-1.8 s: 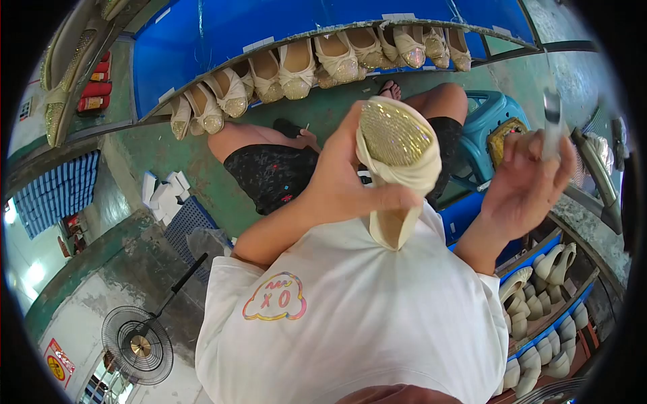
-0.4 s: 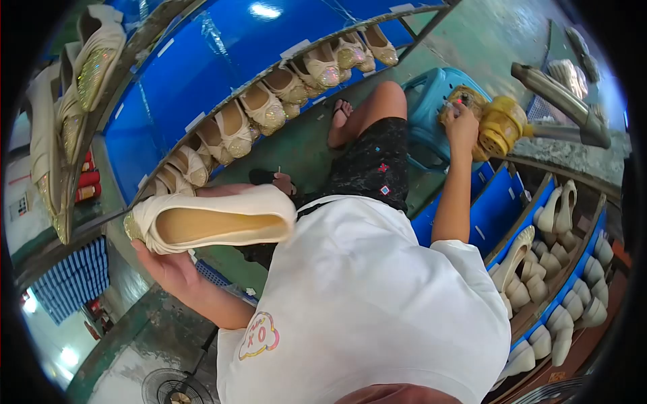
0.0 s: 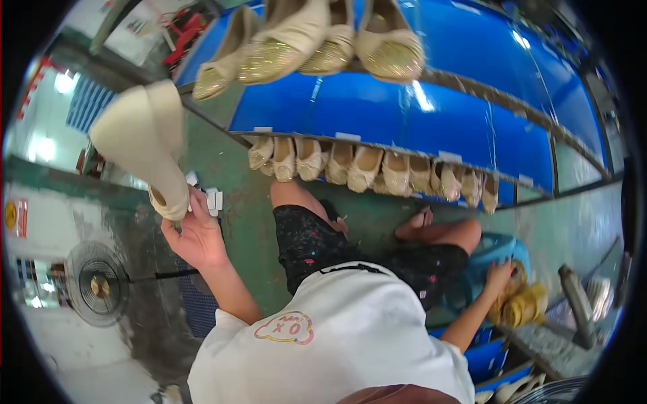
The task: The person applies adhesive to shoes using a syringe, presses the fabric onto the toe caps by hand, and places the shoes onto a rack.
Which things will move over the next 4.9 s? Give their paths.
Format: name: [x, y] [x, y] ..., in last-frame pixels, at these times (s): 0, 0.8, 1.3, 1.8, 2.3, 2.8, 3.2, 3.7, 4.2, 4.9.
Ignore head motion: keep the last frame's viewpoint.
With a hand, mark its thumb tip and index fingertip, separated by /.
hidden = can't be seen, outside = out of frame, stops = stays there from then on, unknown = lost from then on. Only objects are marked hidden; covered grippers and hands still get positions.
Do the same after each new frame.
cream shoe with gold rhinestone toe: [150, 146] [227, 48] stops
cream shoe with gold rhinestone toe: hidden hidden hidden [467, 228] [444, 252] [430, 246] [442, 238] [426, 251] [425, 257] [522, 242]
left hand: [170, 216]/[174, 183] [117, 37]/[111, 44] unknown
right hand: [493, 263]/[508, 258] [507, 247]/[523, 242] [490, 245]/[502, 234] [472, 227]/[507, 200] [435, 243]/[462, 229] [434, 249]/[448, 225] [444, 260]/[491, 204] [494, 247]/[474, 225] [477, 272]/[472, 236] [548, 251]/[552, 250]

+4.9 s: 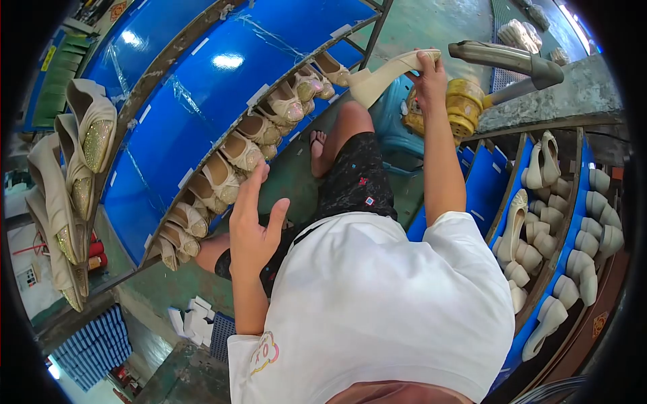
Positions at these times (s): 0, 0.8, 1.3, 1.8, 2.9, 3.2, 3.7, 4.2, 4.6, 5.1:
cream shoe with gold rhinestone toe: [392, 74] [347, 108] [268, 209] [264, 231] [269, 235] [259, 235] [260, 246] [224, 249] [227, 251] [227, 255]
clear plastic glue syringe: hidden hidden hidden hidden [416, 102] [402, 100] [234, 141] [257, 156] [278, 207] [279, 210]
left hand: [285, 198]/[263, 164] [288, 185]/[270, 151] [252, 227]/[249, 193] [238, 253]/[253, 213] [269, 225]/[272, 207] [265, 230]/[263, 210] [267, 248]/[265, 224] [228, 261]/[217, 242] [229, 265]/[217, 244] [228, 270]/[218, 248]
right hand: [420, 53]/[426, 48] [371, 74]/[382, 52] [285, 206]/[273, 164] [271, 231]/[265, 195] [388, 109]/[401, 98] [391, 102]/[399, 98] [242, 147]/[230, 135] [248, 175]/[241, 160] [217, 263]/[237, 215] [222, 274]/[238, 217]

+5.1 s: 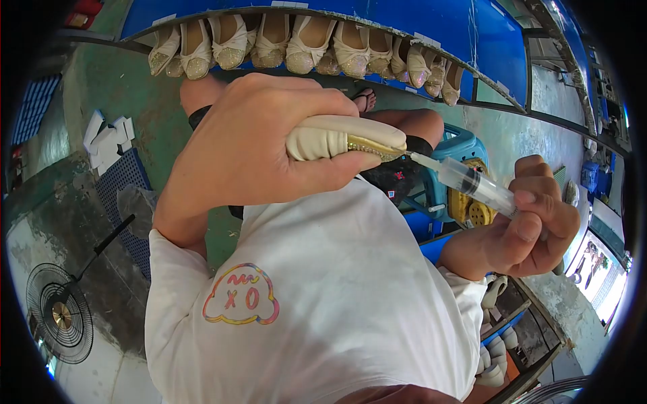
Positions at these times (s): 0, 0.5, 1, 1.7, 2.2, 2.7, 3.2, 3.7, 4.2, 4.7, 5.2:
cream shoe with gold rhinestone toe: [342, 139] [344, 146] [342, 156] [329, 142] outside hidden hidden hidden hidden hidden hidden
cream shoe with gold rhinestone toe: hidden hidden hidden hidden hidden hidden hidden hidden [426, 108] [453, 127] [450, 161]
clear plastic glue syringe: [475, 186] [481, 197] [481, 199] [496, 165] [477, 137] [482, 148] [511, 169] [477, 176] [476, 173] stops
left hand: [341, 163]/[351, 123] [341, 174]/[354, 127] [351, 192]/[362, 139] [358, 183]/[353, 106] [121, 190]/[104, 76] unknown
right hand: [526, 247]/[529, 196] [533, 262]/[536, 205] [539, 246]/[534, 206] [541, 200]/[535, 183] [508, 159]/[500, 158] [509, 168]/[501, 166] [517, 181]/[521, 173] [480, 177]/[480, 177] [469, 159]/[471, 161] [480, 129]/[500, 112] [446, 151]/[488, 138]

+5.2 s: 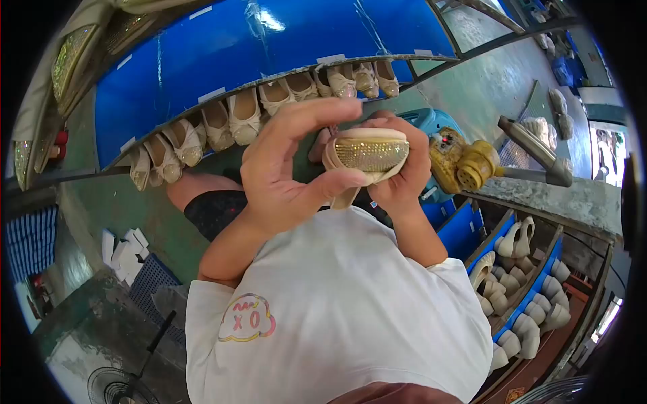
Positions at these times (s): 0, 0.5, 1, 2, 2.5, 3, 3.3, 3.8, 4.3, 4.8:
cream shoe with gold rhinestone toe: [366, 160] [353, 171] [345, 172] [455, 120] [411, 131] [346, 178] [351, 188] [341, 176] [350, 146] [334, 164]
left hand: [360, 184]/[337, 107] [347, 180]/[337, 143] [326, 182]/[313, 141] [300, 162]/[307, 150] [327, 154]/[327, 129] [349, 184]/[338, 151] [337, 186]/[334, 168] [344, 197]/[322, 123] [341, 182]/[311, 134] [319, 185]/[320, 159]
right hand: [350, 156]/[376, 124] [335, 176]/[361, 134] [360, 166]/[359, 135] [475, 121]/[492, 121] [430, 117]/[443, 90] [356, 174]/[349, 139] [345, 182]/[336, 149] [344, 178]/[347, 134] [386, 161]/[394, 79] [410, 113]/[353, 88]

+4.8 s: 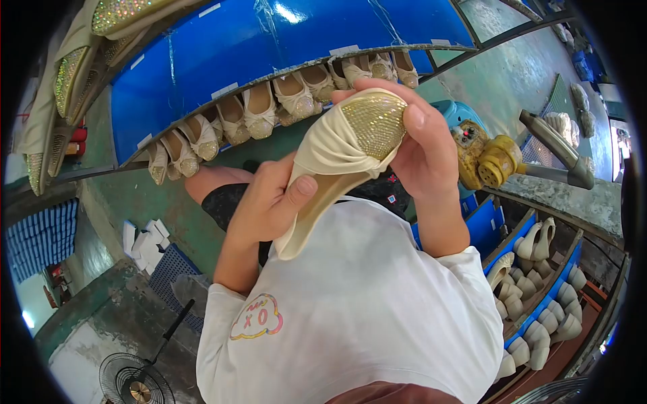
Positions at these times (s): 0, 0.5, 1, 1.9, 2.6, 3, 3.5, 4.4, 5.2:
cream shoe with gold rhinestone toe: [37, 136] [37, 136] [37, 136] [37, 136] [37, 136] [37, 136] [37, 136] [59, 80] [56, 109]
cream shoe with gold rhinestone toe: [339, 162] [329, 175] [380, 146] [574, 329] [566, 346] hidden hidden hidden hidden
left hand: [318, 185]/[326, 156] [276, 169]/[335, 176] [335, 126]/[363, 121] [411, 225]/[420, 216] [395, 235]/[410, 224] [387, 245]/[420, 213] unknown
right hand: [414, 107]/[354, 82] [405, 139]/[338, 89] [384, 251]/[398, 212] [537, 377]/[558, 371] [571, 339]/[570, 351] [584, 310]/[588, 321] [454, 134]/[464, 119] unknown

